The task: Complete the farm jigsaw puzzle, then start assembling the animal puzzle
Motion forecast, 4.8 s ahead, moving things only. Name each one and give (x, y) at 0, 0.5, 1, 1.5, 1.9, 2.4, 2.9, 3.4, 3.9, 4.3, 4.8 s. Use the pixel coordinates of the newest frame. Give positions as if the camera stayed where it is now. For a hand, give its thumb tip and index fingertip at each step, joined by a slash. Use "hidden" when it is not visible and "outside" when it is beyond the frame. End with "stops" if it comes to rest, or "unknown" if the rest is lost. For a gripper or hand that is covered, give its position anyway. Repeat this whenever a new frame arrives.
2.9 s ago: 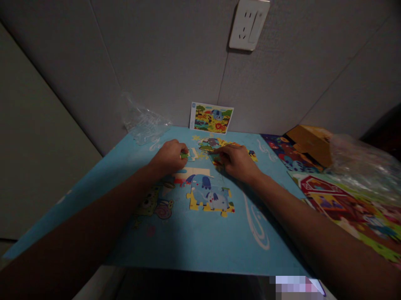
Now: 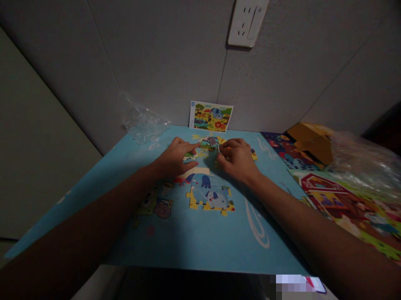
multicolored puzzle piece: (214, 151) (206, 158) (200, 160) (201, 157) (199, 157) (197, 153) hidden hidden hidden hidden hidden
teal and green puzzle piece: hidden hidden hidden hidden (216, 160) (215, 154) (185, 152) (186, 151) (186, 150) hidden hidden
yellow and red striped puzzle piece: hidden hidden hidden hidden hidden hidden (227, 147) (226, 147) (226, 145) (208, 154) (203, 148)
left hand: (196, 163)/(202, 145) (200, 173)/(206, 141) (199, 169)/(204, 152) (199, 167)/(204, 145) (199, 164)/(200, 146) (197, 161)/(194, 145) (191, 159)/(180, 150) (191, 158)/(182, 146) (195, 155)/(190, 133) (201, 166)/(207, 143) (199, 156)/(198, 143)
right hand: (219, 155)/(219, 162) (210, 160)/(210, 167) (205, 169)/(207, 168) (206, 168)/(210, 167) (208, 166)/(208, 154) (209, 159)/(211, 143) (227, 152)/(231, 146) (223, 153)/(229, 142) (222, 153)/(226, 140) (206, 165)/(205, 144) (209, 161)/(209, 142)

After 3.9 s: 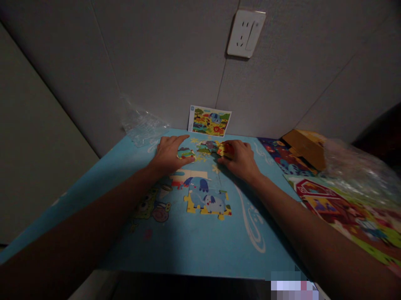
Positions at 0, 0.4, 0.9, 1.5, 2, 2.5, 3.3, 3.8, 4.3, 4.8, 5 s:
yellow and red striped puzzle piece: (224, 150) (207, 158) (202, 152) (190, 154) hidden hidden hidden hidden hidden hidden hidden
orange and yellow puzzle piece: hidden hidden hidden (217, 155) (209, 159) (190, 151) (190, 151) hidden hidden hidden hidden
light green puzzle piece: hidden hidden hidden hidden hidden (229, 153) (228, 154) (212, 152) (197, 151) (197, 152) hidden
purple and yellow puzzle piece: hidden hidden hidden hidden hidden hidden hidden hidden (226, 154) (226, 150) (211, 157)
left hand: (193, 159)/(189, 137) (199, 170)/(206, 148) (198, 160)/(196, 147) (187, 154)/(182, 155) (198, 166)/(207, 151) (189, 153)/(189, 149) (185, 160)/(187, 149) (197, 167)/(205, 150) (191, 163)/(192, 147) (191, 165)/(195, 144) (195, 171)/(206, 150)
right hand: (220, 158)/(224, 145) (204, 170)/(204, 148) (207, 165)/(208, 147) (209, 164)/(212, 155) (204, 169)/(211, 161) (234, 150)/(234, 147) (224, 159)/(228, 154) (212, 159)/(220, 155) (221, 156)/(227, 146) (221, 154)/(225, 146) (209, 163)/(215, 145)

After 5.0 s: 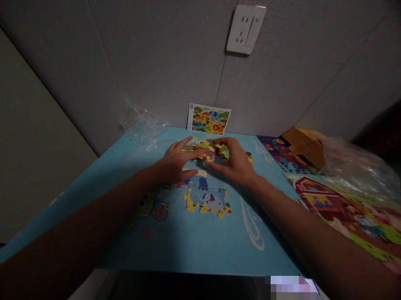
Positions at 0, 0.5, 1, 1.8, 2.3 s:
purple and yellow puzzle piece: (210, 155) (197, 149) (197, 149) hidden hidden
dark green puzzle piece: hidden (228, 153) (229, 141) (187, 151) hidden
yellow puzzle piece with green bush: hidden hidden hidden (225, 153) (213, 143)
left hand: (194, 170)/(205, 148) (185, 156)/(183, 144) (190, 157)/(189, 131) (188, 163)/(185, 146) (194, 168)/(200, 140)
right hand: (208, 161)/(214, 143) (222, 156)/(227, 148) (232, 143)/(232, 145) (222, 155)/(223, 152) (215, 153)/(219, 148)

